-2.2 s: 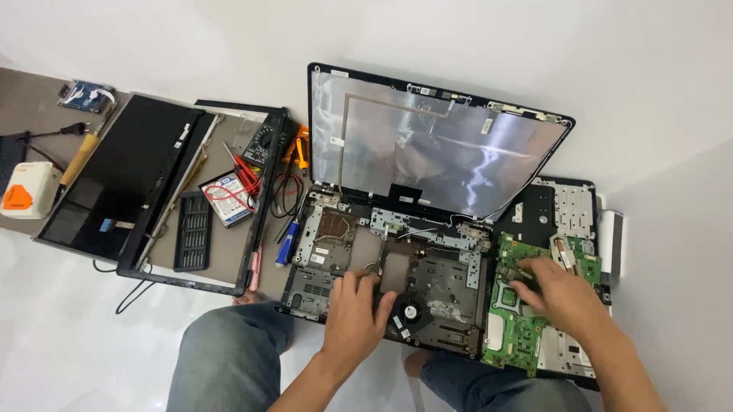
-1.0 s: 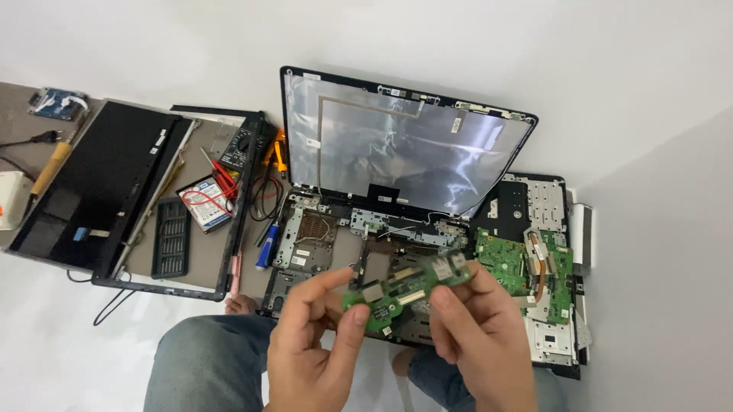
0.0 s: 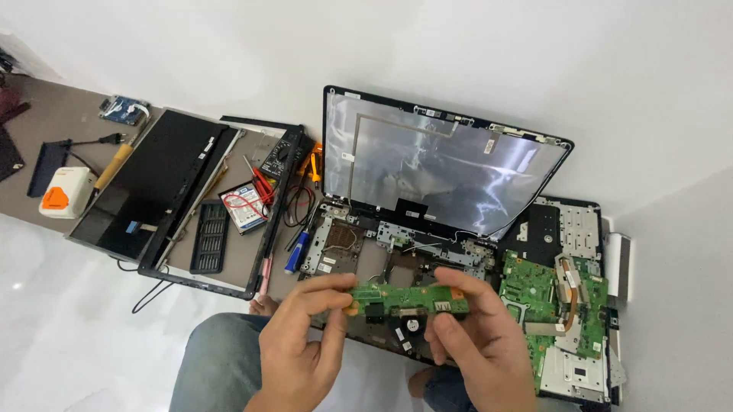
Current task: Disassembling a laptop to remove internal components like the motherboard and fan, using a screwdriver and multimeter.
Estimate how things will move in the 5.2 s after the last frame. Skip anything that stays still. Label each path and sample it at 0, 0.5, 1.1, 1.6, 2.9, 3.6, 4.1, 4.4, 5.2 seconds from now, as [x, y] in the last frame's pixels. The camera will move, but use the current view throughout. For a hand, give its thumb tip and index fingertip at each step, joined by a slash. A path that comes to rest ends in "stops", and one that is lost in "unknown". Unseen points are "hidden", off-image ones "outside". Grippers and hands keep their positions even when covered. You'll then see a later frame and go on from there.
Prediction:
small green circuit board: [407, 301] [389, 289] [389, 290] [341, 283] [311, 257] [322, 254] [314, 237] stops
left hand: [344, 313]/[347, 300] [334, 301]/[336, 289] [351, 310]/[352, 294] [348, 306]/[340, 276] [311, 270]/[301, 254] [324, 263]/[315, 247] [316, 261]/[300, 244] [317, 261]/[301, 246] [306, 258]/[299, 243]
right hand: [438, 319]/[439, 274] [425, 315]/[424, 267] [421, 287]/[414, 279] [355, 268]/[357, 281] [395, 251]/[395, 235] [332, 246]/[332, 257] [326, 225]/[335, 226] [325, 226]/[336, 225] [324, 235]/[327, 223]

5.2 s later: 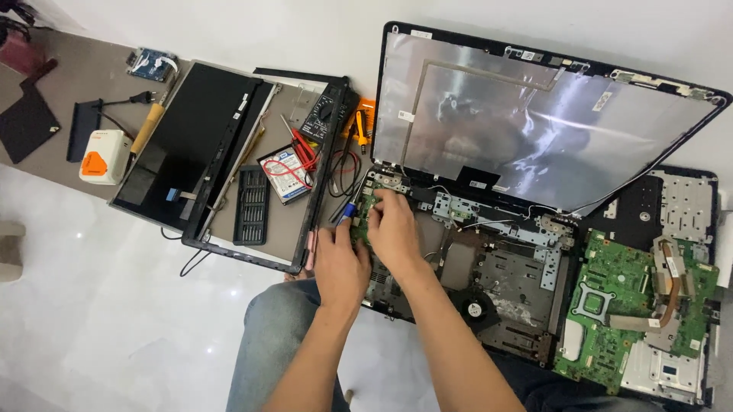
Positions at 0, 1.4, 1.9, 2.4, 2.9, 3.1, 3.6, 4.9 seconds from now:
left hand: [356, 239]/[347, 221] [351, 243]/[350, 220] [348, 246]/[349, 221] [351, 244]/[346, 225] [351, 248]/[348, 225] [348, 251]/[349, 226] [368, 235]/[350, 222] [372, 219]/[356, 209]
right hand: [374, 212]/[377, 196] [369, 226]/[379, 196] [368, 227]/[377, 195] [411, 263]/[418, 232] [488, 372]/[515, 316] [507, 365]/[519, 322] [504, 359]/[520, 317] [496, 361]/[521, 318]

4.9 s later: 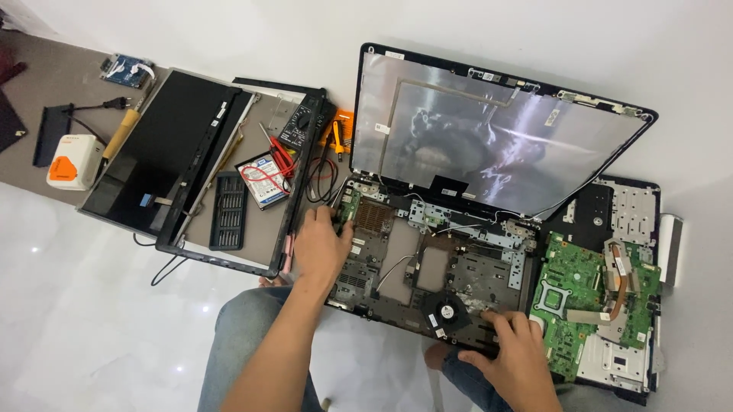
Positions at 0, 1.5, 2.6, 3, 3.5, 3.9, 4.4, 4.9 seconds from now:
blue-handled screwdriver: [334, 209] hidden hidden [324, 218] [310, 219] [288, 193] [291, 99] [282, 108]
black screen bezel frame: [245, 179] [245, 179] [245, 179] [245, 179] [245, 179] [245, 179] [239, 177] [218, 173]
black multimeter with leads: [301, 124] [301, 124] [301, 124] [301, 124] [301, 124] [301, 124] [301, 124] [306, 108]
left hand: [346, 224]/[331, 214] [351, 237]/[329, 222] [320, 216]/[314, 219] [320, 226]/[312, 221] [314, 229]/[300, 225] [306, 193]/[286, 196] [317, 119]/[289, 118] [297, 121]/[279, 116]

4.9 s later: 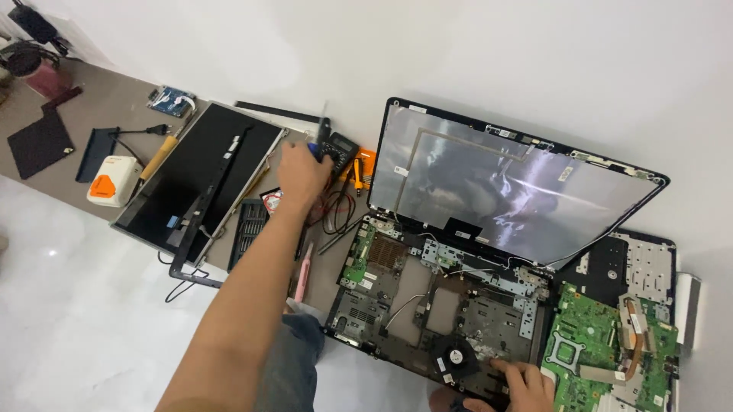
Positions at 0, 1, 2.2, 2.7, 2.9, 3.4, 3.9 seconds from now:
blue-handled screwdriver: [314, 148] [328, 158] [322, 214] [317, 211] [307, 208] [262, 143] [164, 141]
black screen bezel frame: [247, 201] [226, 194] [235, 202] stops
black multimeter with leads: [337, 152] [338, 155] [337, 208] [332, 205] [327, 203] [289, 129] [193, 128]
left hand: [325, 159]/[309, 153] [343, 176]/[312, 162] [351, 232]/[313, 240] [345, 230]/[322, 235] [335, 218]/[325, 224] [291, 150]/[291, 165] [197, 151]/[184, 163]

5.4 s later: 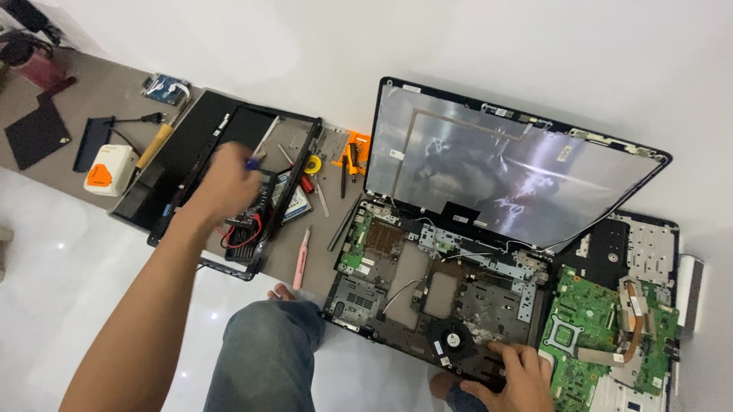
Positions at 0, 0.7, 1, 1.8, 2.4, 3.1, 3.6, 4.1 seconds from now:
blue-handled screwdriver: [252, 164] [288, 144] [289, 140] [405, 345] [402, 354] [391, 357] [346, 311] [302, 240]
left hand: [251, 171]/[245, 161] [294, 151]/[292, 146] [294, 147]/[292, 141] [396, 362]/[403, 349] [391, 370]/[401, 361] [376, 355]/[380, 353] [333, 319]/[339, 308] [293, 252]/[292, 241]
right hand: [463, 388]/[491, 347] [463, 390]/[490, 349] [462, 389]/[491, 348] [465, 345]/[452, 338] [468, 362]/[457, 351] [463, 366]/[452, 354] [419, 331]/[424, 309] [343, 262]/[364, 239]

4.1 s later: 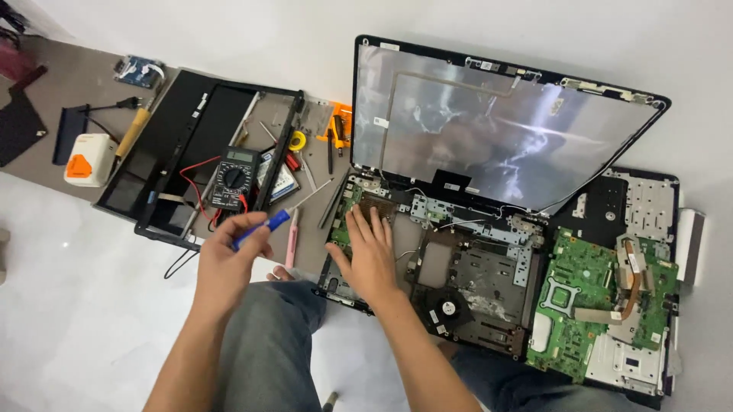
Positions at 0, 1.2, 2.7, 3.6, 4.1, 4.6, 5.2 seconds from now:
blue-handled screwdriver: [277, 220] [324, 185] [359, 167] hidden hidden [354, 161] [354, 164]
left hand: [268, 233]/[267, 221] [323, 187]/[325, 180] [357, 158]/[364, 141] [361, 148]/[345, 133] [357, 161]/[368, 138] [351, 164]/[370, 141] [352, 164]/[360, 148]
right hand: [326, 240]/[348, 213] [333, 238]/[348, 212] [337, 234]/[350, 210] stops

